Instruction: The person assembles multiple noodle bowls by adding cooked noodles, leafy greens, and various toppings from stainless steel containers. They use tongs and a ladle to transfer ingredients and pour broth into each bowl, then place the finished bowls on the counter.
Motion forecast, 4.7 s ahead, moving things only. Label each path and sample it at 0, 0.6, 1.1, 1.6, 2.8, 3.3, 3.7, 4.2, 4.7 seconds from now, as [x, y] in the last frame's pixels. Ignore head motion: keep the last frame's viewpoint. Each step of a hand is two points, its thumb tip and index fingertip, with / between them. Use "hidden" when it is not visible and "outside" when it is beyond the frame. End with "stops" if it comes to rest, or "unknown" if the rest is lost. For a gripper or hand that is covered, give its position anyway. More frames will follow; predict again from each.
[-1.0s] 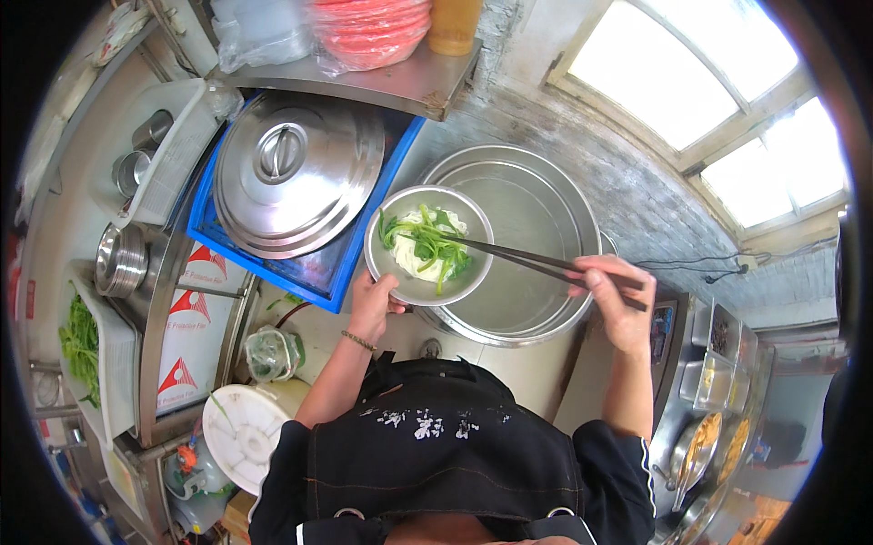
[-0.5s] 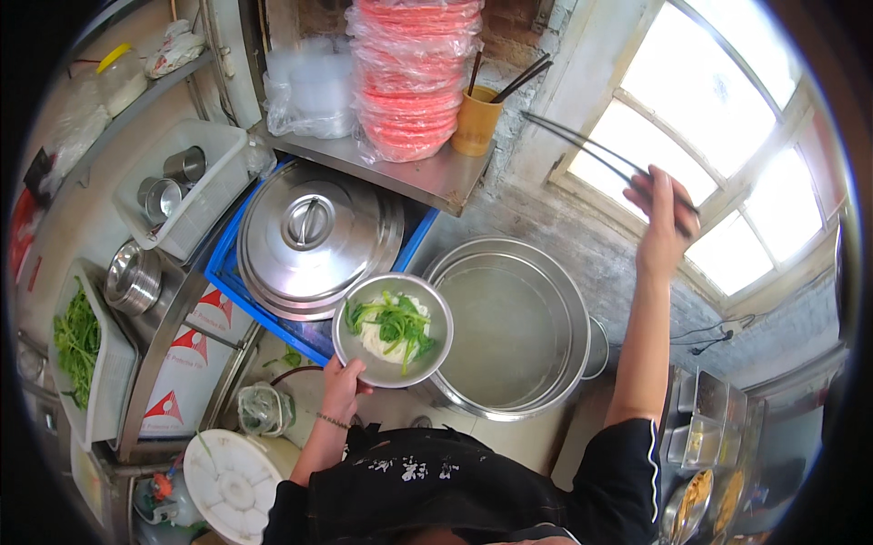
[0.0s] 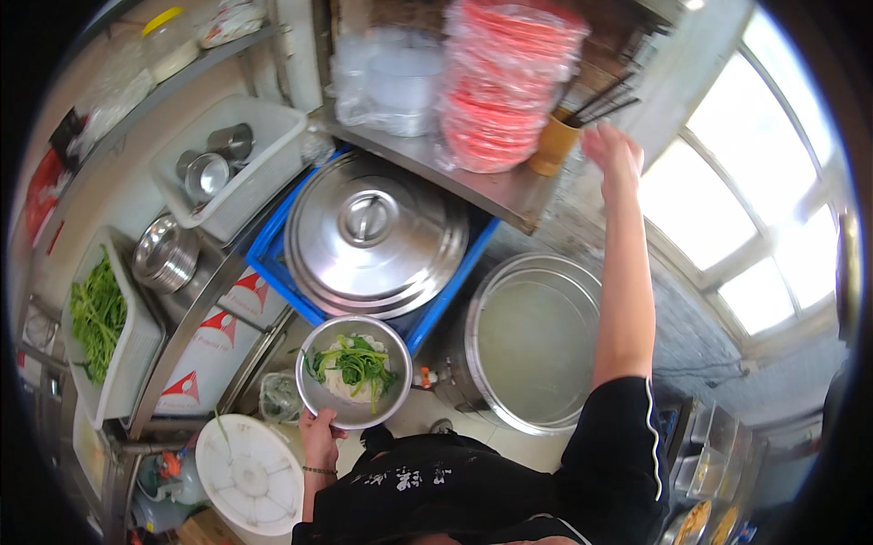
steel bowl of noodles and greens: [353, 372] [280, 371] [258, 351] [290, 345] [245, 537] outside outside outside outside
large round steel pot lid: [374, 232] [379, 229] [452, 292] [468, 376] [70, 233] stops
left hand: [331, 408]/[330, 399] [265, 406]/[265, 398] [242, 386]/[240, 381] [254, 370]/[258, 360] [150, 470]/[176, 469] outside outside outside outside
right hand: [593, 124]/[588, 131] [373, 220]/[381, 228] [468, 285]/[472, 290] [497, 371]/[502, 377] outside outside unknown

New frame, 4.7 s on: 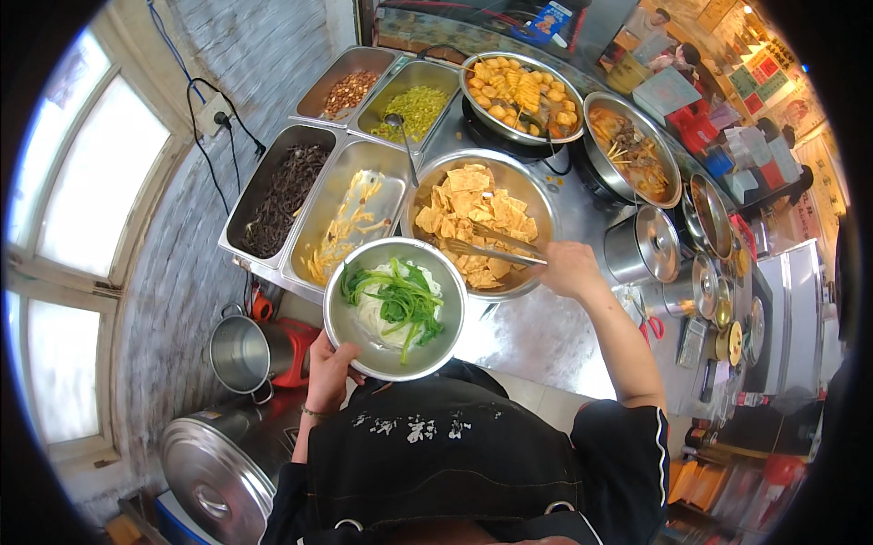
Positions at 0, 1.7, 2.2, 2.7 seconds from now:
steel bowl of noodles and greens: [394, 308] [385, 280] [398, 276] [319, 290]
metal serving tongs: [502, 248] [536, 255] [509, 266] [430, 235]
portion of golden fried crisps: hidden [381, 284] [397, 278] [320, 302]
left hand: [357, 346]/[359, 324] [347, 318]/[350, 302] [358, 312]/[361, 297] [294, 339]/[293, 323]
right hand: [534, 268]/[545, 261] [572, 285]/[570, 280] [563, 307]/[560, 282] [502, 262]/[508, 243]

